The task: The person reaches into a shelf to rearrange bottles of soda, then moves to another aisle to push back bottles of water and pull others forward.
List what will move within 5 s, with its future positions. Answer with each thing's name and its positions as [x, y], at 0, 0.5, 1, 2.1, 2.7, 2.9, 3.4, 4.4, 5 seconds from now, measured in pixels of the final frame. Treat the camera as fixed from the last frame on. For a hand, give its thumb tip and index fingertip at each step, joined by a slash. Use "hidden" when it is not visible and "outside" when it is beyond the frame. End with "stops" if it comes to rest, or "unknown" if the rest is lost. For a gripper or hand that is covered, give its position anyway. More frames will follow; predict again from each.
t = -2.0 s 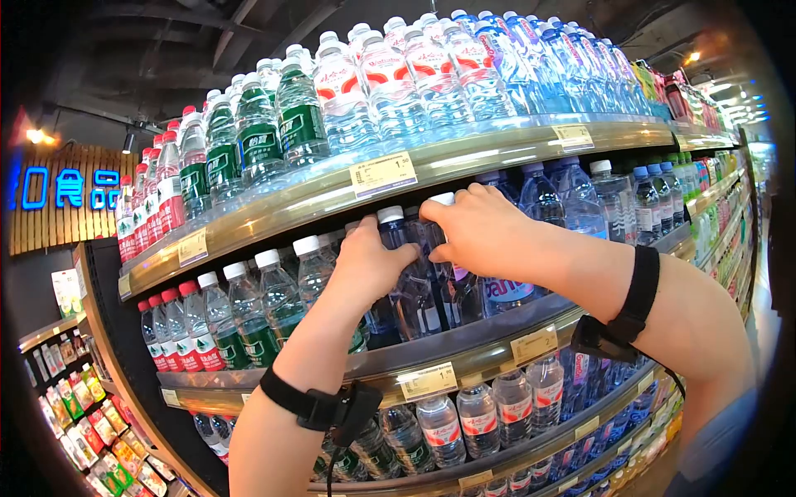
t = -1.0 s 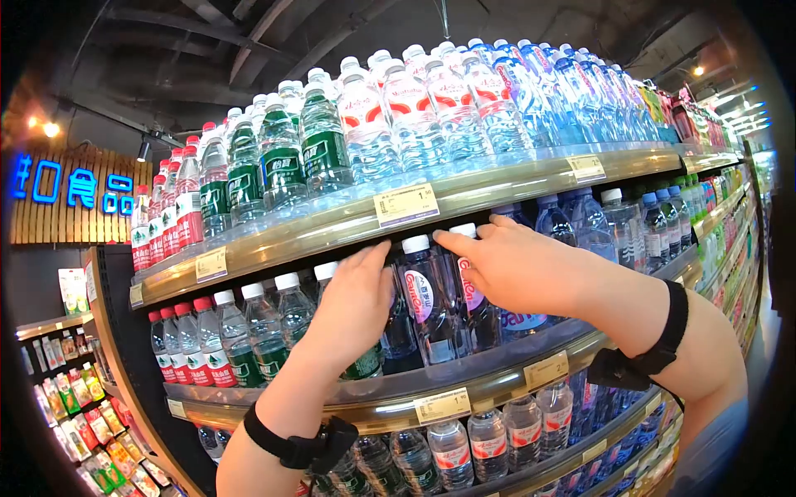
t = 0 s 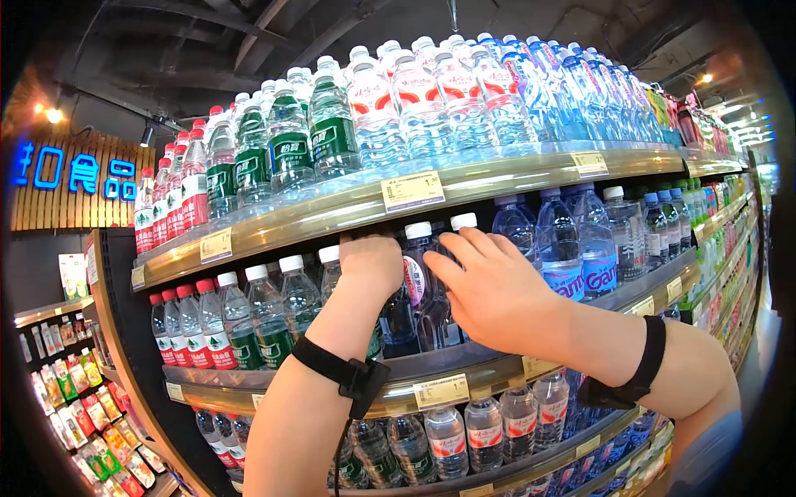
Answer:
left hand: [385, 260]/[382, 253] [391, 251]/[380, 236] [389, 252]/[378, 246] [375, 243]/[365, 231] [366, 341]/[370, 324] [368, 372]/[362, 351] [405, 393]/[387, 357] [431, 393]/[415, 352] [446, 396]/[425, 351]
right hand: [456, 298]/[442, 259] [441, 296]/[425, 246] [427, 296]/[427, 248] [425, 281]/[411, 235] [377, 270]/[385, 246] [384, 273]/[384, 245] [360, 272]/[383, 236] [424, 268]/[427, 232] [456, 236]/[456, 209]

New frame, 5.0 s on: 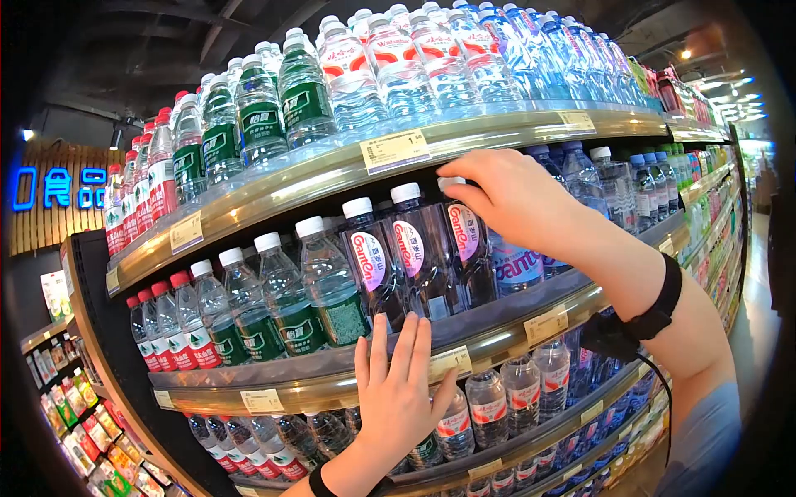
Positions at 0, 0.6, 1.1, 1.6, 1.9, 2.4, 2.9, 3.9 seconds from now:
left hand: [448, 372]/[421, 325] [450, 382]/[429, 334] [383, 388]/[331, 345] [399, 388]/[355, 343] [399, 384]/[357, 341] [408, 386]/[367, 341] [406, 390]/[364, 344] [422, 366]/[375, 337]
right hand: [447, 195]/[444, 166] [405, 248]/[392, 224] [299, 261]/[303, 226] [315, 263]/[310, 227] [306, 267]/[307, 224] [315, 269]/[311, 230] [305, 266]/[299, 220] [504, 343]/[509, 299]

